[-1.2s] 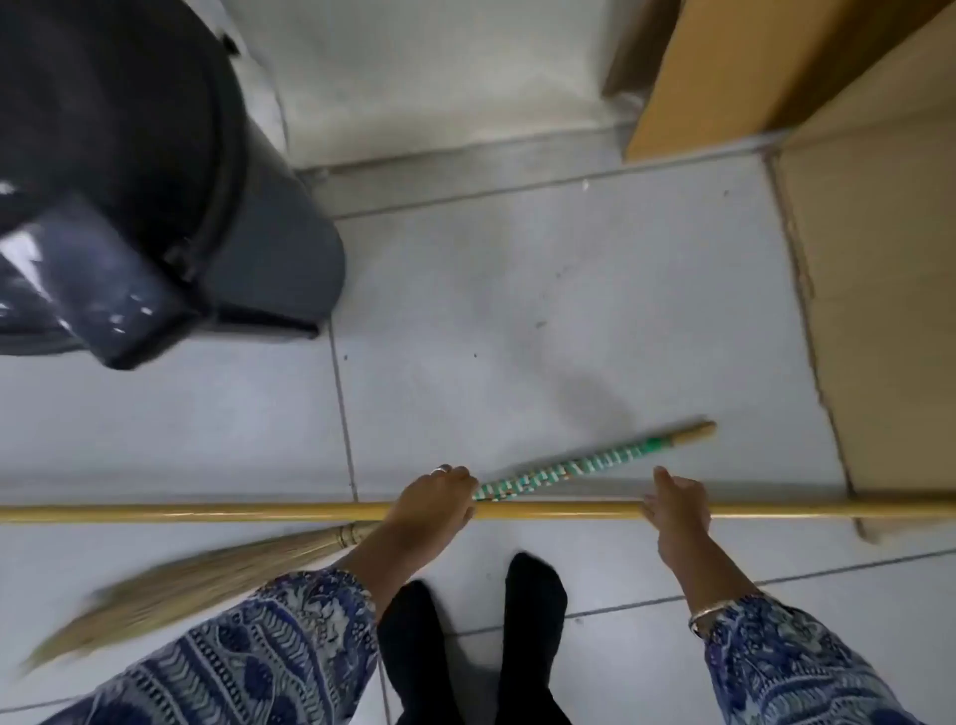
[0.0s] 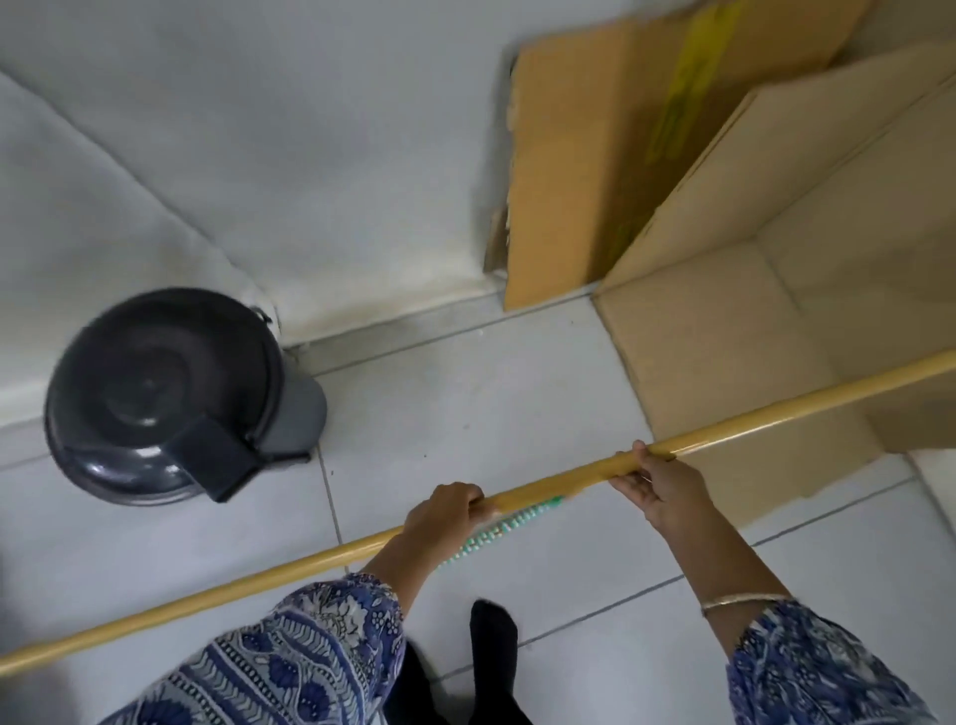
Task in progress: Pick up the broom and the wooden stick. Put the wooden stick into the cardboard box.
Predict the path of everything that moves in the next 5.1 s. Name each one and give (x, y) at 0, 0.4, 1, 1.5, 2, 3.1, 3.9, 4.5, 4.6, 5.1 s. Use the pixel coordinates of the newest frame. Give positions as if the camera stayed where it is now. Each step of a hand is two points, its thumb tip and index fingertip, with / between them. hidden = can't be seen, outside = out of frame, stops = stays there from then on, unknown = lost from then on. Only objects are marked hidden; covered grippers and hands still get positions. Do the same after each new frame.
blue mop with long wooden stick handle: (496, 504) (548, 329) hidden hidden outside outside outside outside outside outside
left hand: (495, 503)/(484, 519) (636, 317)/(601, 414) unknown
right hand: (629, 446)/(627, 453) outside unknown

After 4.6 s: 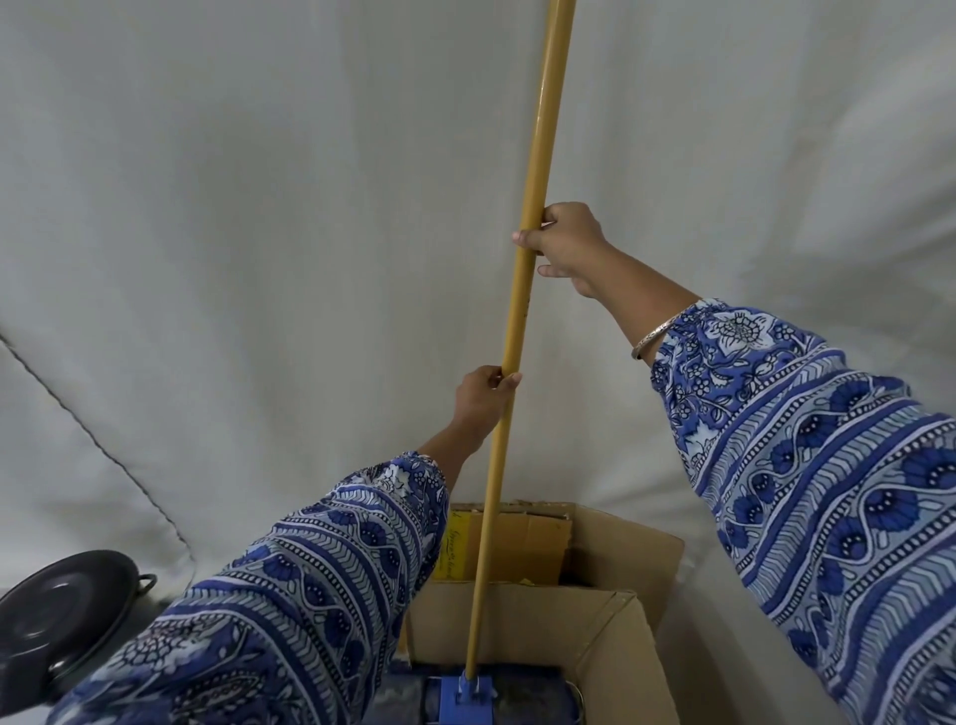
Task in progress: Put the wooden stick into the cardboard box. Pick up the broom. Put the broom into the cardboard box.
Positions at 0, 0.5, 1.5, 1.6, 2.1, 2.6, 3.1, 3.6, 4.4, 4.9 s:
blue mop with long wooden stick handle: (514, 351) (502, 357) (490, 513) stops
grass broom with green striped handle: hidden hidden outside outside outside outside outside (411, 693) (626, 634) (624, 634)
left hand: (515, 371)/(511, 378) (494, 370)/(498, 391) outside outside outside outside outside (454, 707)/(452, 689) (616, 641)/(609, 629) (620, 646)/(608, 623)
right hand: (513, 234)/(526, 228) (505, 241)/(529, 233) (156, 600)/(180, 594) (155, 657)/(178, 646) outside outside (271, 685)/(263, 694) (514, 579)/(511, 589) (659, 544)/(660, 545) (655, 543)/(657, 541)

